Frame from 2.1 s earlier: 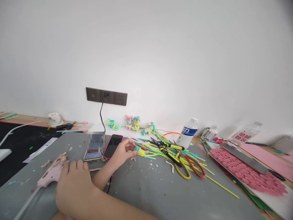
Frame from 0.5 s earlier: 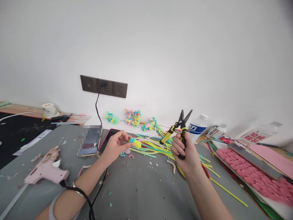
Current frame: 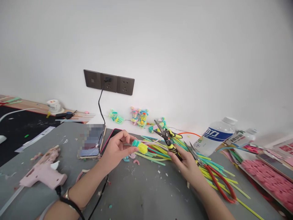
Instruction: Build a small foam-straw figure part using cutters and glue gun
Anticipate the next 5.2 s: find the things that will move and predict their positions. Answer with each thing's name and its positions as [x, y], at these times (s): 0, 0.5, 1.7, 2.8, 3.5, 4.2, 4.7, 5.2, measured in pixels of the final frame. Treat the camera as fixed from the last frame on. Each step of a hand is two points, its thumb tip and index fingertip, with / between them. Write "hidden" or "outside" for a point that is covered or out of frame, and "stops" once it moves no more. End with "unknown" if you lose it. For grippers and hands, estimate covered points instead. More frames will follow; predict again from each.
black and yellow wire cutters: [167, 137] [163, 144] [197, 138] [172, 176] [172, 181] [172, 183] [172, 184] [174, 186]
teal and yellow figure part: [141, 147] [143, 152] [142, 149] [146, 162] [147, 165] [147, 168] [147, 168] [148, 173]
left hand: [138, 148]/[126, 145] [140, 153]/[126, 147] [139, 150]/[127, 146] [144, 162]/[133, 153] [146, 165]/[134, 155] [146, 168]/[136, 155] [146, 168]/[137, 157] [147, 172]/[138, 161]
right hand: [169, 152]/[174, 158] [165, 158]/[171, 163] [195, 146]/[191, 158] [173, 166]/[185, 182] [172, 171]/[185, 184] [176, 175]/[187, 189] [176, 176]/[188, 188] [178, 178]/[189, 193]

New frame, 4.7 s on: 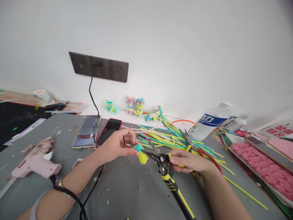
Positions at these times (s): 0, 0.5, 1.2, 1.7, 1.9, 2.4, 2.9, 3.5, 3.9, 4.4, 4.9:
black and yellow wire cutters: [165, 166] [167, 168] [168, 171] [171, 170] [171, 172] [170, 174] stops
teal and yellow figure part: [141, 154] [142, 158] [143, 161] [143, 162] [143, 163] [143, 165] [142, 167] stops
left hand: [140, 154]/[131, 144] [141, 157]/[132, 147] [142, 160]/[134, 149] [141, 162]/[134, 150] [142, 163]/[135, 151] [141, 165]/[135, 152] [142, 165]/[135, 153] [142, 167]/[136, 154] [142, 168]/[134, 155] stops
right hand: [169, 159]/[180, 169] [171, 161]/[181, 173] [173, 164]/[183, 176] [176, 162]/[185, 174] [176, 164]/[185, 175] [175, 166]/[184, 176] [174, 167]/[184, 177] [175, 168]/[183, 179] stops

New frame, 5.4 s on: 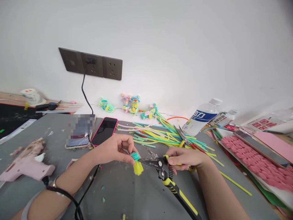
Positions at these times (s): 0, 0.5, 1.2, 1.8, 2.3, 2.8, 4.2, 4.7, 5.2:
right hand: [168, 163]/[176, 173] [168, 162]/[176, 174] [168, 161]/[177, 173] [168, 162]/[181, 167] [168, 161]/[180, 169] stops

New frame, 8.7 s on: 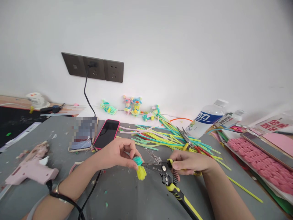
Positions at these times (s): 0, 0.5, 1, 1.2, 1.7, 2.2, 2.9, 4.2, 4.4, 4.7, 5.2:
black and yellow wire cutters: [167, 175] [167, 175] [167, 175] [167, 175] [167, 175] [167, 175] [166, 174] [205, 128] [214, 123] [179, 140] [159, 150]
teal and yellow figure part: [141, 168] [141, 168] [141, 168] [140, 168] [140, 168] [140, 168] [140, 167] [136, 147] [135, 147] [133, 146] [130, 148]
left hand: [139, 169]/[129, 159] [139, 169]/[129, 158] [139, 169]/[129, 158] [139, 169]/[129, 159] [138, 169]/[129, 158] [138, 168]/[128, 158] [139, 167]/[129, 158] [134, 147]/[129, 142] [134, 146]/[131, 141] [132, 144]/[130, 143] [134, 137]/[135, 136]
right hand: [172, 166]/[183, 174] [172, 166]/[183, 175] [172, 166]/[183, 175] [172, 166]/[183, 175] [172, 166]/[185, 174] [172, 166]/[183, 175] [172, 166]/[184, 176] [206, 126]/[200, 140] [207, 123]/[203, 136] [183, 131]/[184, 148] [163, 145]/[172, 161]

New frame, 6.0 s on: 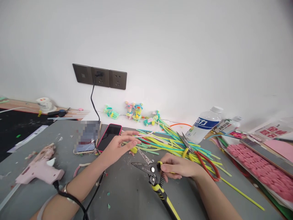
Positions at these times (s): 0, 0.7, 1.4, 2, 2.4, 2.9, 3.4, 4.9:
black and yellow wire cutters: [155, 175] [154, 175] [158, 170] [159, 165] [159, 165] [157, 164] [167, 153] [167, 135]
left hand: [137, 140]/[142, 145] [140, 149]/[137, 153] [133, 139]/[125, 155] [134, 140]/[140, 157] [136, 138]/[142, 151] [140, 151]/[135, 155] [132, 135]/[132, 138] [142, 151]/[135, 169]
right hand: [160, 166]/[169, 181] [159, 167]/[168, 183] [164, 163]/[168, 178] [164, 158]/[168, 174] [163, 158]/[168, 173] [162, 158]/[167, 173] [171, 151]/[171, 166] [176, 134]/[173, 134]

